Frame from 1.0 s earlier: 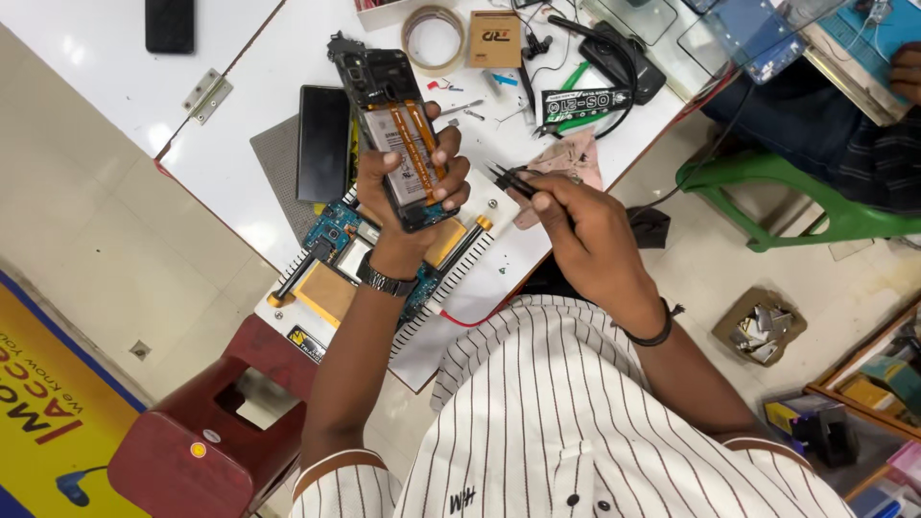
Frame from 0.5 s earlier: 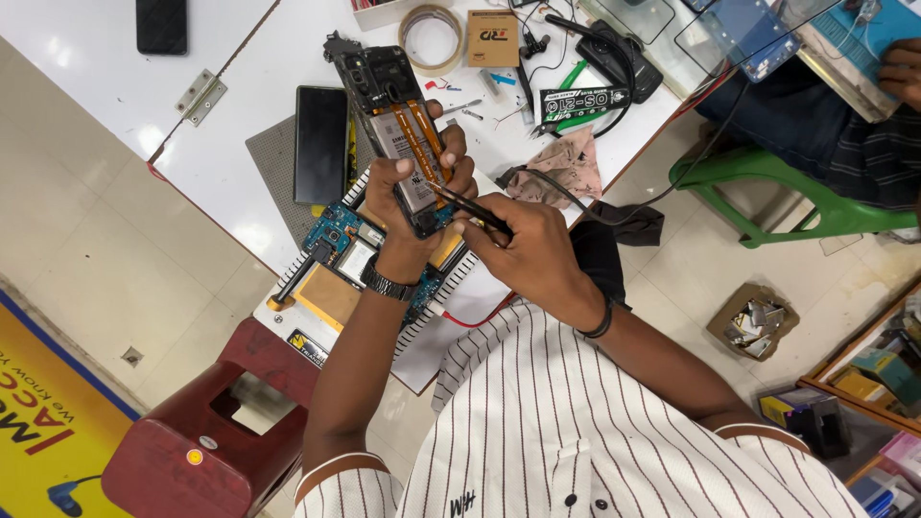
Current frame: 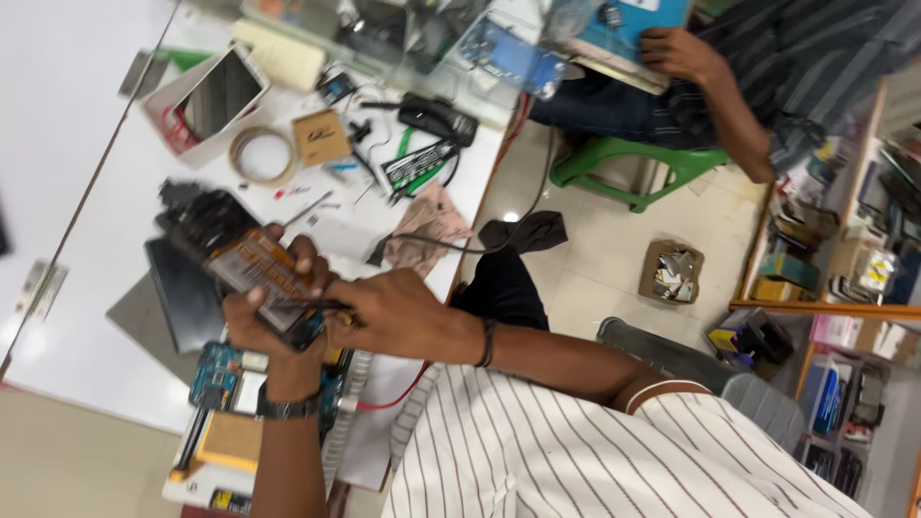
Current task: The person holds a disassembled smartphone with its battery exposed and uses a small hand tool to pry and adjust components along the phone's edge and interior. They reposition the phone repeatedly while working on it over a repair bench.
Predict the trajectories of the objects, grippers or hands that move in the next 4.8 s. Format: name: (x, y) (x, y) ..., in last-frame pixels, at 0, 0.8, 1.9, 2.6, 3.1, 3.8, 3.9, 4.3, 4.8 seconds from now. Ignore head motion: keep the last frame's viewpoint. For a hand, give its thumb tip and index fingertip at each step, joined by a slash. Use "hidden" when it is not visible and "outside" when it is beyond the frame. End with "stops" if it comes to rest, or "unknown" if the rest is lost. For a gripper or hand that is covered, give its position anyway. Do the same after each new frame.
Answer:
black tweezers: (314, 304) (288, 313) (287, 324) (285, 324) (327, 304) (361, 308) (360, 302) (362, 299) (396, 285)
left hand: (255, 294)/(283, 233) (231, 276)/(288, 238) (228, 284)/(271, 240) (228, 267)/(290, 245) (213, 282)/(269, 248) (220, 279)/(287, 237) (221, 279)/(292, 236) (227, 281)/(299, 231) (239, 276)/(294, 224)
right hand: (337, 331)/(333, 305) (325, 328)/(325, 301) (319, 334)/(327, 304) (315, 326)/(312, 301) (335, 327)/(337, 293) (359, 328)/(329, 312) (355, 321)/(332, 306) (350, 321)/(336, 300) (369, 302)/(364, 290)

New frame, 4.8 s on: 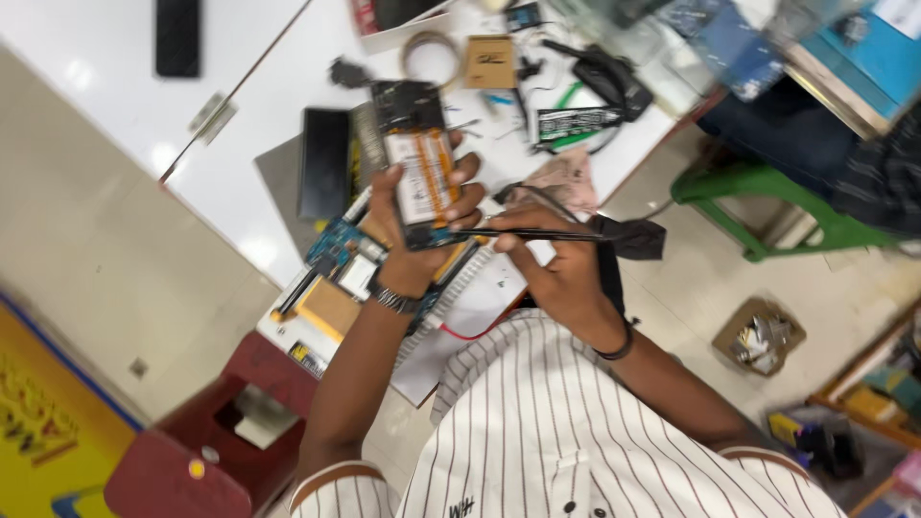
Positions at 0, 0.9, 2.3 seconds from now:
left hand: (393, 168)/(456, 138) (400, 169)/(460, 133) (412, 170)/(459, 135)
right hand: (499, 240)/(497, 226) (503, 240)/(501, 228) (509, 250)/(494, 255)

